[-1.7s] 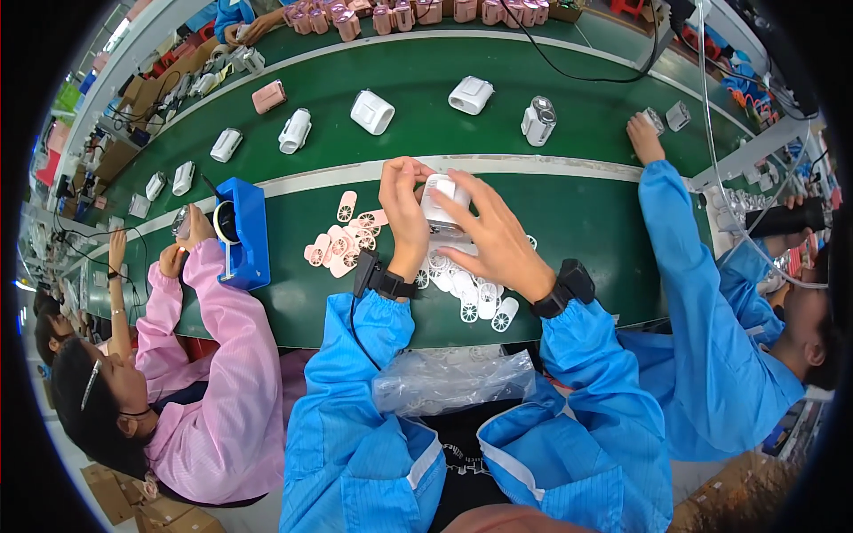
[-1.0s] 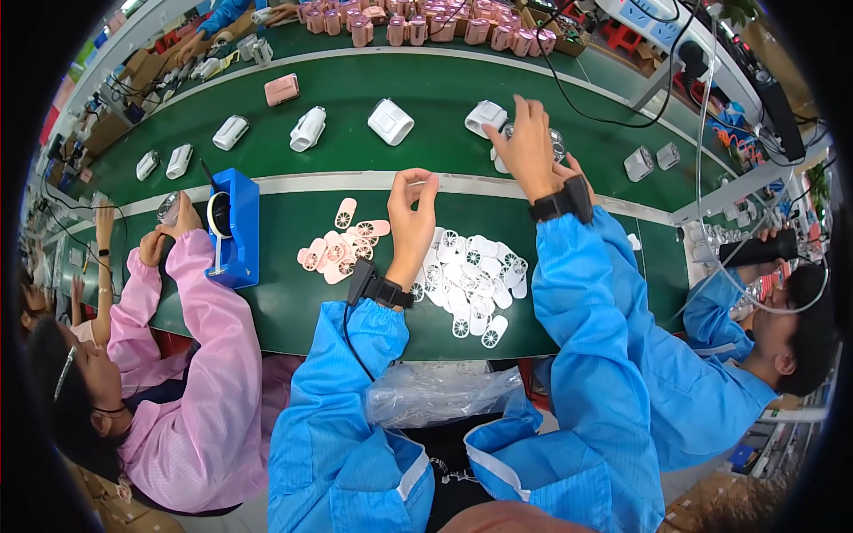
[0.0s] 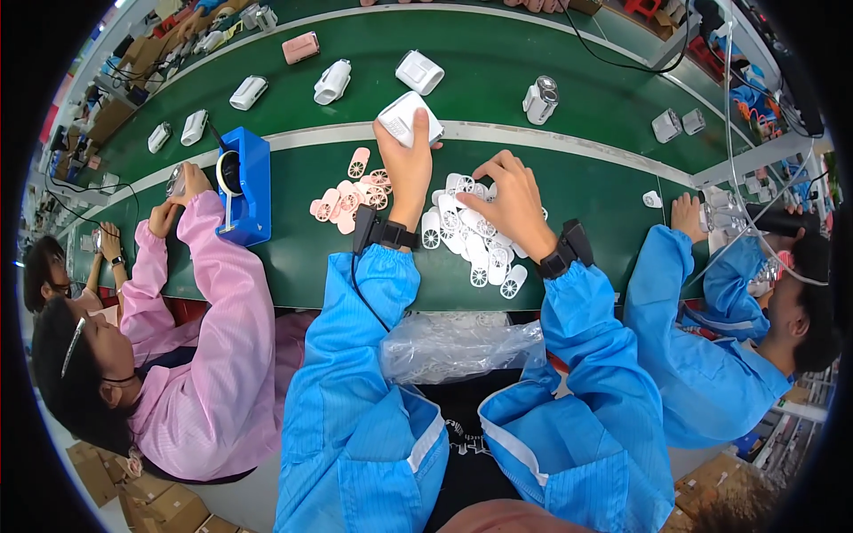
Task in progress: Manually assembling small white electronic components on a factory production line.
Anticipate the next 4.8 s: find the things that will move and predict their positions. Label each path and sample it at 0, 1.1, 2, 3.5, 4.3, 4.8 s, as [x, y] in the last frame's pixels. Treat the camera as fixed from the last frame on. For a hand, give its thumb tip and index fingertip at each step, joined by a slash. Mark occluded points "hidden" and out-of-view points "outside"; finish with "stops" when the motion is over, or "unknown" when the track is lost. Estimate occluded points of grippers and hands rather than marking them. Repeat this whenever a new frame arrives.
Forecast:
white mini fan body: [408, 120] [496, 149] [520, 150] [531, 144] [571, 87] [688, 123]
white mini fan body: [418, 72] [418, 72] [418, 72] [418, 72] [418, 72] [497, 72]
white oval grille cover: [480, 193] [489, 146] [491, 149] hidden hidden hidden
left hand: [423, 110]/[405, 108] [494, 181]/[481, 131] [492, 178]/[476, 132] [456, 147]/[460, 136] [452, 123]/[463, 119] [449, 124]/[461, 126]
right hand: [463, 199]/[479, 178] [502, 160]/[494, 143] [498, 174]/[495, 136] [478, 169]/[507, 124] [543, 95]/[565, 86] [487, 78]/[515, 73]

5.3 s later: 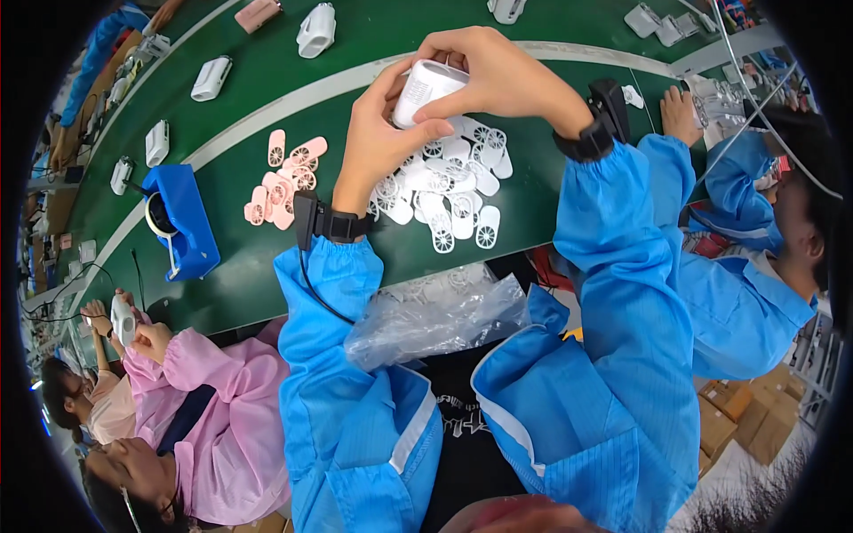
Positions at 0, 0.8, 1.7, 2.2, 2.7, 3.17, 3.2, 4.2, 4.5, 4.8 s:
white mini fan body: [428, 93] [406, 95] [399, 95] [401, 96] [403, 100] [399, 106] [398, 106] [397, 125] [395, 116] [402, 124]
white oval grille cover: [488, 227] [495, 233] [416, 75] [419, 73] [423, 77] [405, 71] [405, 71] hidden hidden hidden
left hand: [444, 109]/[412, 56] [397, 83]/[390, 59] [420, 110]/[394, 72] [430, 118]/[396, 70] [436, 124]/[401, 71] [422, 106]/[383, 72] [413, 100]/[379, 73] [350, 111]/[345, 93] [360, 108]/[343, 88] [366, 110]/[350, 85]
right hand: [426, 109]/[424, 68] [507, 232]/[501, 220] [441, 93]/[422, 74] [441, 92]/[422, 68] [444, 94]/[426, 73] [426, 123]/[410, 72] [422, 129]/[408, 70] [381, 117]/[389, 79] [385, 113]/[400, 69] [387, 115]/[403, 66]

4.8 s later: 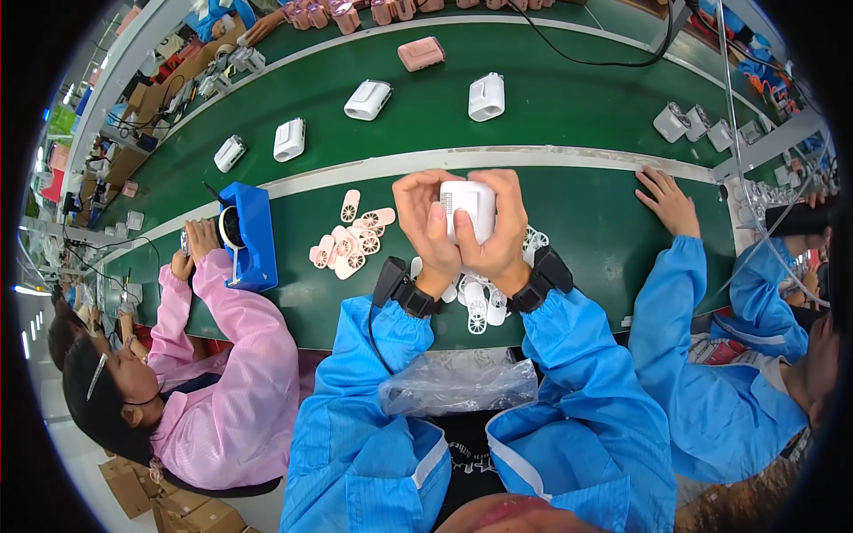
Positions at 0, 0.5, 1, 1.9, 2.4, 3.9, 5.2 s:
white mini fan body: [468, 211] [463, 202] [460, 184] [508, 96] stops
white mini fan body: [486, 97] [486, 97] [486, 97] [524, 93] [514, 129] [465, 194] [469, 195]
left hand: [441, 201]/[431, 172] [436, 194]/[430, 176] [409, 161]/[412, 159] [422, 158]/[418, 160] [450, 161]/[439, 148] [483, 210]/[466, 167] [483, 199]/[462, 156]
right hand: [458, 207]/[478, 167] [463, 205]/[463, 164] [454, 224]/[424, 191] [512, 81]/[552, 70] [509, 134]/[514, 103] [493, 189]/[480, 166] [481, 213]/[480, 166]

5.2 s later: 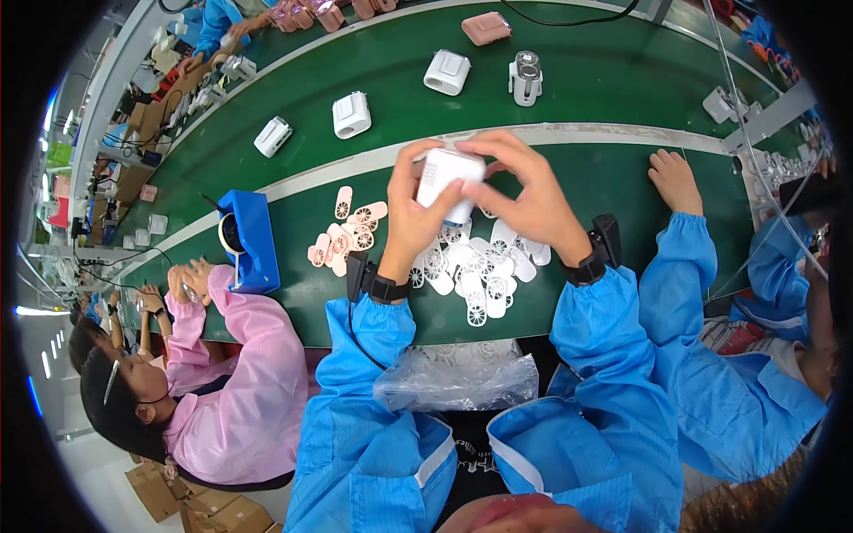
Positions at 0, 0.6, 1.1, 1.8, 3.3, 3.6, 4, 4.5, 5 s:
white mini fan body: [449, 184] [438, 192] [440, 203] [443, 197] [465, 89] [499, 83] stops
white mini fan body: [446, 72] [446, 72] [446, 72] [446, 72] hidden [544, 58] [539, 107] [429, 142] [478, 178]
white oval grille cover: hidden hidden hidden hidden [472, 206] [472, 206] [472, 206] [476, 202] [466, 166]
left hand: [469, 186]/[444, 144] [402, 164]/[409, 145] [395, 189]/[406, 173] [406, 187]/[409, 165] [431, 150]/[417, 149] [430, 151]/[414, 151] [466, 165]/[434, 140] [421, 146]/[407, 139] [494, 204]/[461, 156]
right hand: [467, 202]/[461, 152] [437, 232]/[442, 153] [431, 209]/[445, 160] [437, 203]/[454, 160] [453, 89]/[498, 85] [507, 61]/[523, 38] [519, 83]/[514, 108] [480, 195]/[467, 170] [488, 161]/[480, 146]

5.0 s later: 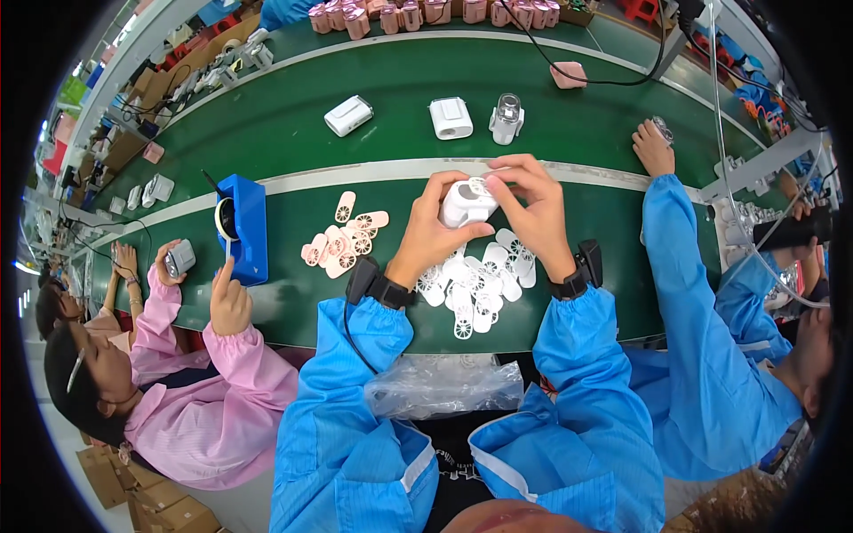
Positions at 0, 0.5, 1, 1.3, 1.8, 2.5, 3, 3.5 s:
white mini fan body: [467, 204] [462, 203] [462, 203] [456, 201] [451, 217] [451, 213] [454, 219] [444, 206]
left hand: [490, 225]/[465, 179] [486, 227]/[462, 174] [480, 220]/[454, 175] [457, 184]/[443, 168] [409, 190]/[423, 176] [409, 203]/[418, 185] [412, 191]/[424, 176] [423, 177]/[416, 167]
right hand: [491, 186]/[486, 171] [492, 198]/[486, 178] [482, 212]/[476, 181] [458, 230]/[469, 172] [432, 233]/[461, 178] [440, 228]/[471, 185] [442, 222]/[472, 181] [433, 212]/[456, 176]

